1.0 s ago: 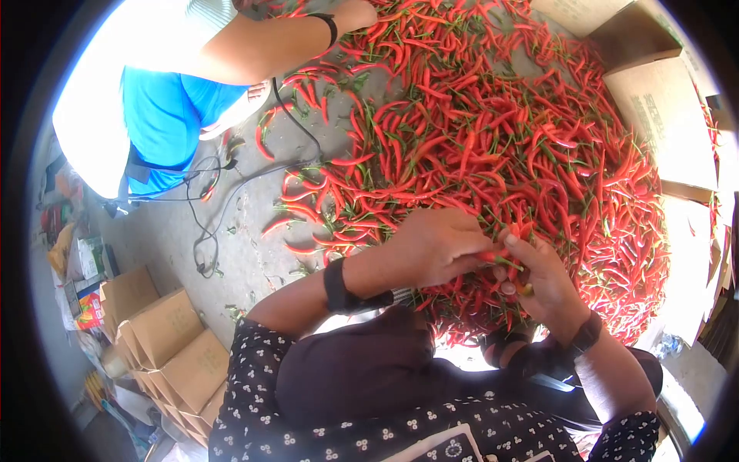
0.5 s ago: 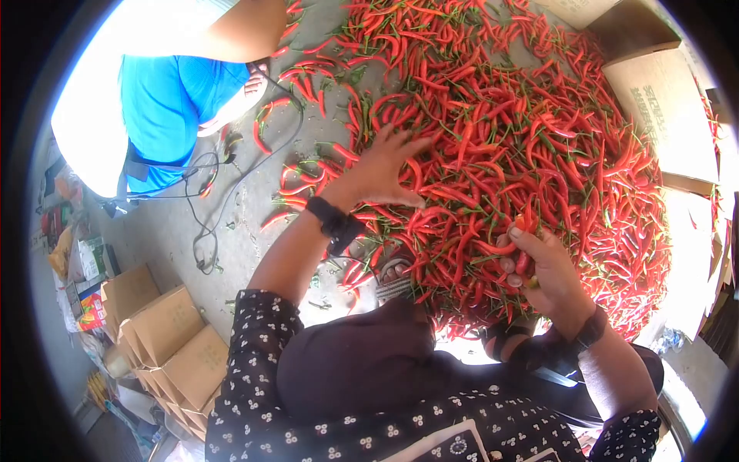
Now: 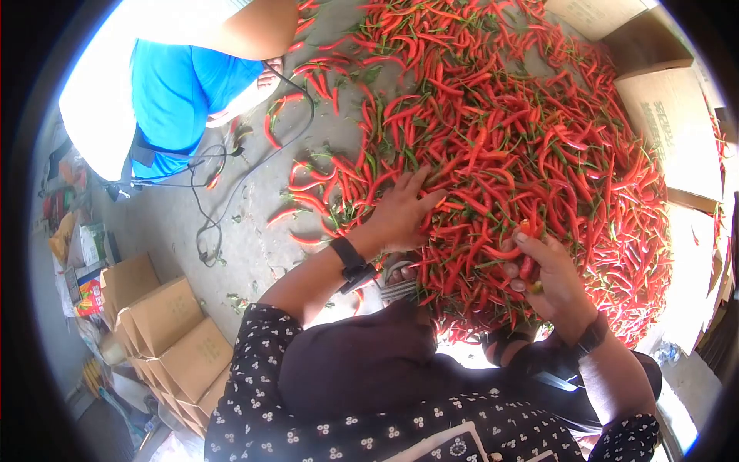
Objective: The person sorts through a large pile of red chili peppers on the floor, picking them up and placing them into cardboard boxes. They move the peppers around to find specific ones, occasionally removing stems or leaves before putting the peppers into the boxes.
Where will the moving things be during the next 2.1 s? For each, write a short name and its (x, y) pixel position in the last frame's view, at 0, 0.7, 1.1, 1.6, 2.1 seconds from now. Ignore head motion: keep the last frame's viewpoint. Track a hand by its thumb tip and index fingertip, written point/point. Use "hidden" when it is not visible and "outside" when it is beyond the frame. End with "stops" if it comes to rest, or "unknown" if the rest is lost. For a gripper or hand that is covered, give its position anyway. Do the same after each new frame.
small bunch of red chili peppers: (523, 251) (546, 236) (534, 236) (525, 233) (517, 235)
few loose red chili peppers: hidden hidden (361, 270) (369, 260) (434, 259)
left hand: (422, 238)/(447, 190) (429, 304)/(455, 261) (363, 288)/(361, 253) (368, 272)/(367, 245) (409, 268)/(410, 245)
right hand: (520, 235)/(515, 239) (546, 217)/(540, 219) (536, 216)/(525, 214) (524, 212)/(516, 223) (516, 215)/(510, 223)

